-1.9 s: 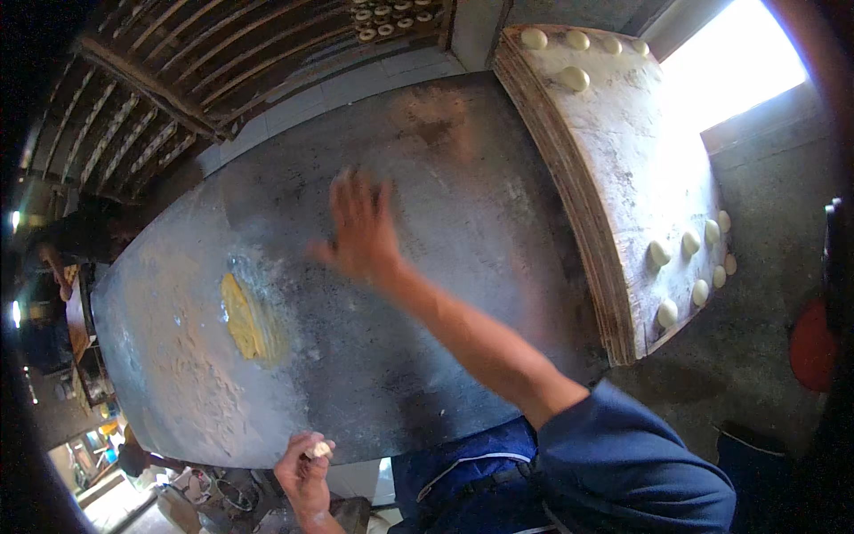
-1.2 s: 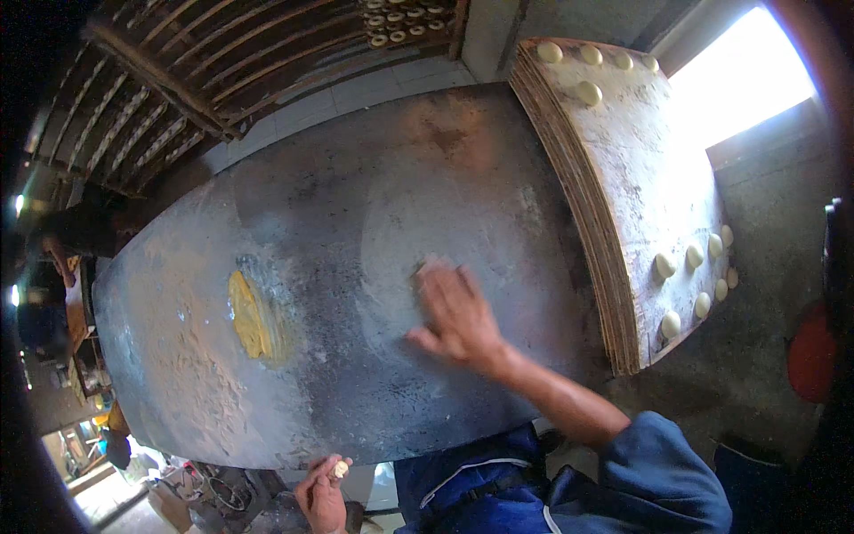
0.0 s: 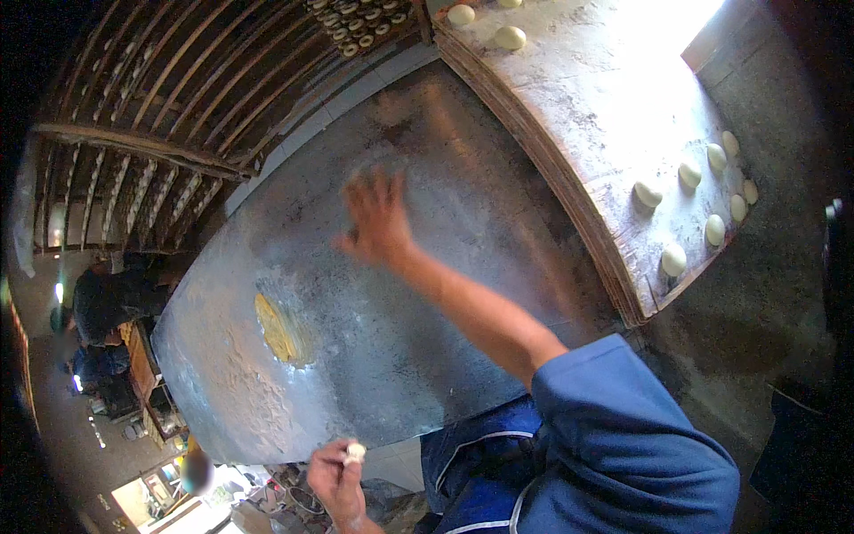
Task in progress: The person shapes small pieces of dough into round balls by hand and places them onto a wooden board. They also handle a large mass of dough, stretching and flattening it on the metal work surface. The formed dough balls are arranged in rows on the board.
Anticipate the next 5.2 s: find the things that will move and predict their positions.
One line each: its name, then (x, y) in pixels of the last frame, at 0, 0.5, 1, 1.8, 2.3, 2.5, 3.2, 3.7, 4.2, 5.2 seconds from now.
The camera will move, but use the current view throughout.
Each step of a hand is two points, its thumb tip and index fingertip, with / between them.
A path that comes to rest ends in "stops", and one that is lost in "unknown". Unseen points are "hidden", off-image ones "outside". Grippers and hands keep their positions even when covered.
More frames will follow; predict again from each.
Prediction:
small lumpy dough piece: (355, 454) (382, 391) (416, 260) (416, 260) (416, 260) hidden hidden hidden hidden hidden
large dough mass: hidden hidden hidden hidden (224, 462) (224, 462) (224, 462) (244, 464) (267, 468) outside
left hand: (355, 460)/(344, 454) (386, 406)/(363, 391) (375, 388)/(354, 377) (361, 425)/(315, 392) outside/(321, 532) (312, 527)/(305, 516) (357, 527)/(361, 523) outside (279, 510)/(282, 504) outside
right hand: (342, 249)/(352, 199) (426, 317)/(419, 264) (467, 361)/(467, 316) (356, 364)/(333, 392) (304, 506)/(322, 517) (289, 488)/(309, 497) (253, 488)/(268, 488) (220, 454)/(230, 462) (252, 472)/(262, 469) outside

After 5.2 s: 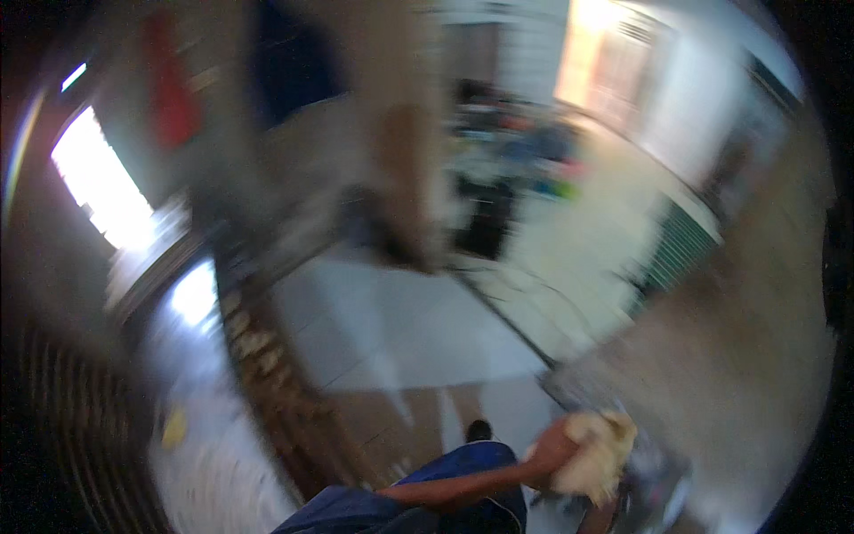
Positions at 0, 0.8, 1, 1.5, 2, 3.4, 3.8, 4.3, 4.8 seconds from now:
large dough mass: (596, 454) (135, 297) (134, 322) (151, 346) stops
left hand: (596, 457)/(599, 420) (252, 385)/(237, 392) (205, 355)/(200, 363) (170, 329)/(165, 345) (147, 387)/(148, 411) (162, 455)/(158, 468) (219, 467)/(217, 486) (214, 461)/(214, 480) (166, 444)/(154, 452)
right hand: (554, 464)/(572, 423) (137, 303)/(126, 300) (156, 319)/(143, 323) (147, 335)/(131, 325) (134, 320)/(129, 335) (115, 370)/(124, 406) (188, 436)/(174, 459) (192, 428)/(170, 440) (118, 365)/(124, 403)

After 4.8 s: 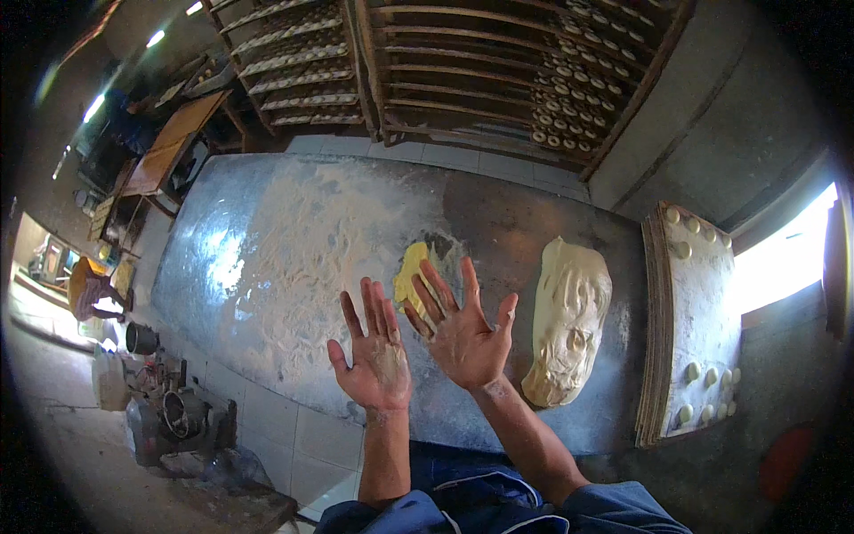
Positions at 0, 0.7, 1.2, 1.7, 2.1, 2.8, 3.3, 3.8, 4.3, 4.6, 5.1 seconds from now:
large dough mass: (570, 320) (570, 320) (570, 320) (570, 320) (567, 318) (577, 318) (566, 328) (580, 330) (613, 344) (613, 344) (585, 338)
left hand: (326, 339)/(341, 292) (403, 377)/(436, 326) (602, 318)/(600, 264) (514, 325)/(506, 295) (576, 271)/(578, 246) (543, 376)/(539, 359) (531, 468)/(521, 444) (556, 395)/(555, 407) (610, 447)/(609, 435) (588, 442)/(593, 434) (521, 438)/(526, 415)
right hand: (519, 292)/(459, 255) (421, 349)/(456, 272) (614, 330)/(580, 299) (584, 357)/(604, 337) (580, 276)/(591, 258) (619, 334)/(583, 325) (533, 408)/(517, 417) (558, 463)/(569, 446) (678, 387)/(652, 357) (654, 456)/(614, 372) (560, 433)/(555, 423)

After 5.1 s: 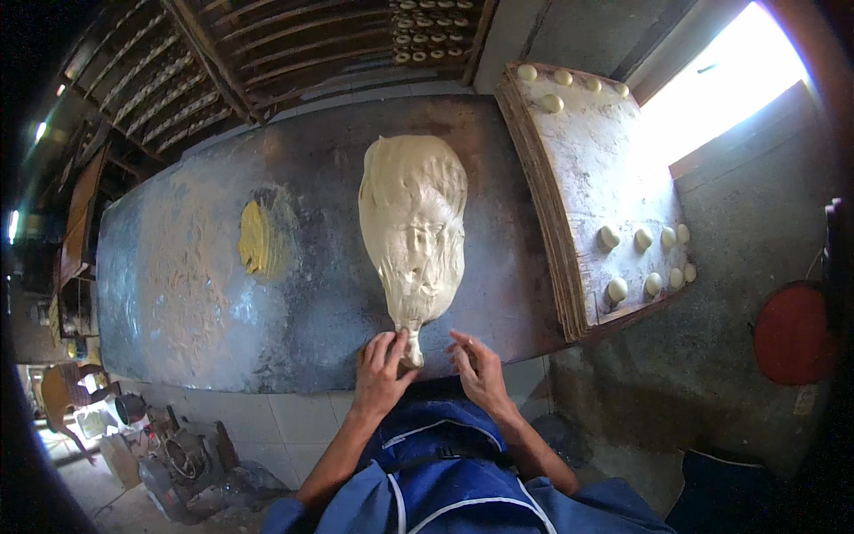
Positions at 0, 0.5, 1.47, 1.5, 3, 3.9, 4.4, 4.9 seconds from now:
small dough ball: hidden hidden (449, 454) (453, 442) (352, 328) (313, 329) (302, 357) (572, 143)
small dough ball: hidden hidden hidden hidden (476, 318) (481, 310) (513, 331) (634, 173)
left hand: (412, 365)/(404, 337) (392, 340)/(409, 345) (450, 438)/(441, 431) (458, 454)/(449, 445) (358, 318)/(347, 319) (320, 321)/(311, 321) (304, 365)/(307, 349) (568, 157)/(572, 119)
right hand: (455, 348)/(451, 338) (413, 347)/(420, 357) (377, 329)/(386, 330) (378, 333)/(387, 332) (463, 316)/(475, 305) (481, 307)/(490, 303) (503, 331)/(512, 320) (616, 171)/(668, 167)

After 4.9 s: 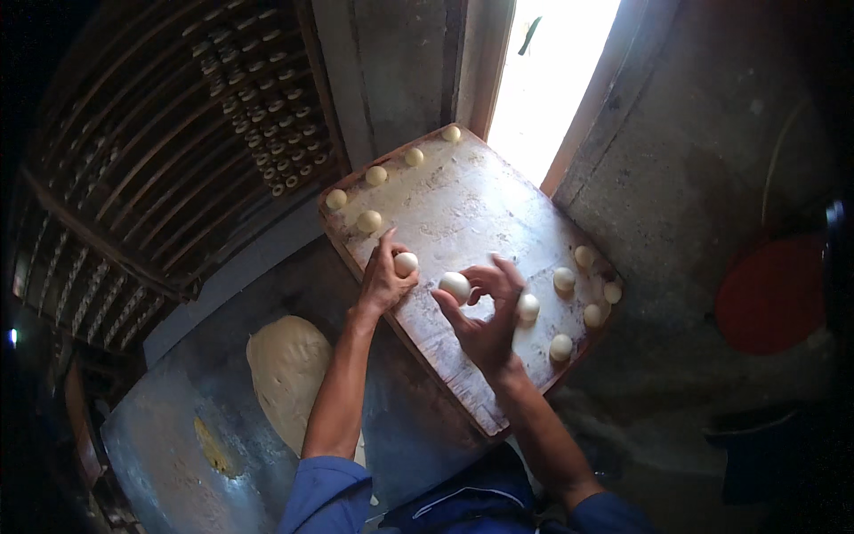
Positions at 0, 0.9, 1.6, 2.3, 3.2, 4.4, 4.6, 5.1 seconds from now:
large dough mass: (288, 374) (308, 405) (308, 402) (319, 400) stops
small dough ball: hidden hidden hidden (316, 473) (300, 492) (291, 472) (292, 492) (313, 502)
small dough ball: hidden hidden (315, 493) hidden hidden hidden (436, 428) (424, 451)
left hand: (415, 271)/(399, 231) (382, 509)/(370, 498) (362, 488)/(362, 481) (319, 465)/(305, 467) (302, 482)/(294, 484) (292, 459)/(284, 465) (301, 482)/(291, 486) (312, 493)/(306, 496)
right hand: (433, 296)/(492, 255) (353, 470)/(356, 482) (310, 507)/(297, 490) (391, 433)/(395, 413) (428, 442)/(426, 437) (400, 433)/(404, 427) (414, 424)/(418, 416) (415, 450)/(420, 442)

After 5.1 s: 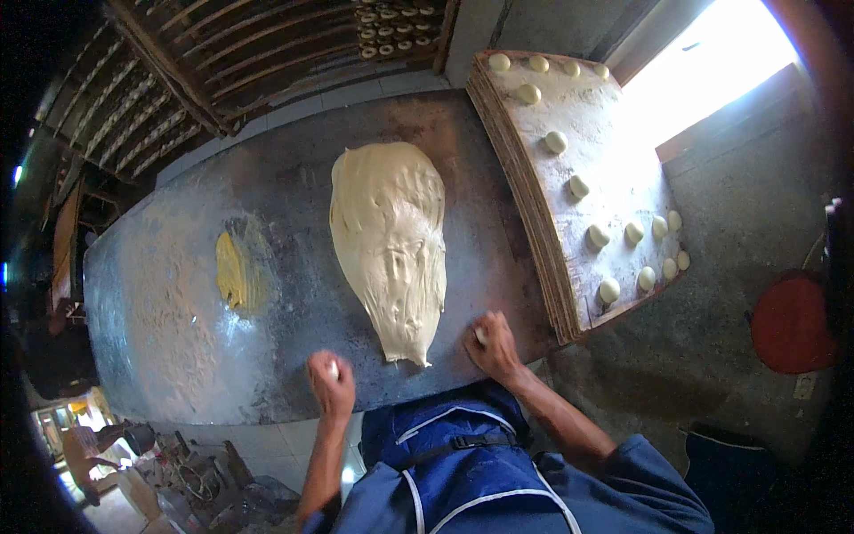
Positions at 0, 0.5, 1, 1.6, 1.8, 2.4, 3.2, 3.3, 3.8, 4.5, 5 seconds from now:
small dough ball: (334, 370) (311, 374) (595, 144) stops
small dough ball: (480, 335) (498, 333) (669, 171) (619, 181) stops
small dough ball: hidden hidden hidden hidden hidden (424, 391) (366, 363) (359, 359) (326, 341) (394, 400) (336, 333)
small dough ball: hidden hidden hidden hidden hidden (441, 469) hidden hidden hidden (453, 498) hidden
left hand: (335, 359)/(329, 361) (309, 380)/(317, 368) (595, 154)/(608, 113) (408, 368)/(368, 337) (424, 366)/(410, 347) (421, 339)/(432, 352) (324, 313)/(299, 303) (359, 330)/(334, 324) (329, 335)/(317, 334) (412, 403)/(403, 393) (341, 316)/(320, 319)
right hand: (471, 332)/(483, 324) (493, 340)/(498, 318) (643, 174)/(705, 165) (480, 361)/(490, 313) (429, 349)/(418, 362) (435, 482)/(425, 471) (470, 299)/(482, 278) (446, 316)/(455, 302) (497, 299)/(507, 291) (462, 504)/(449, 494) (449, 315)/(468, 299)

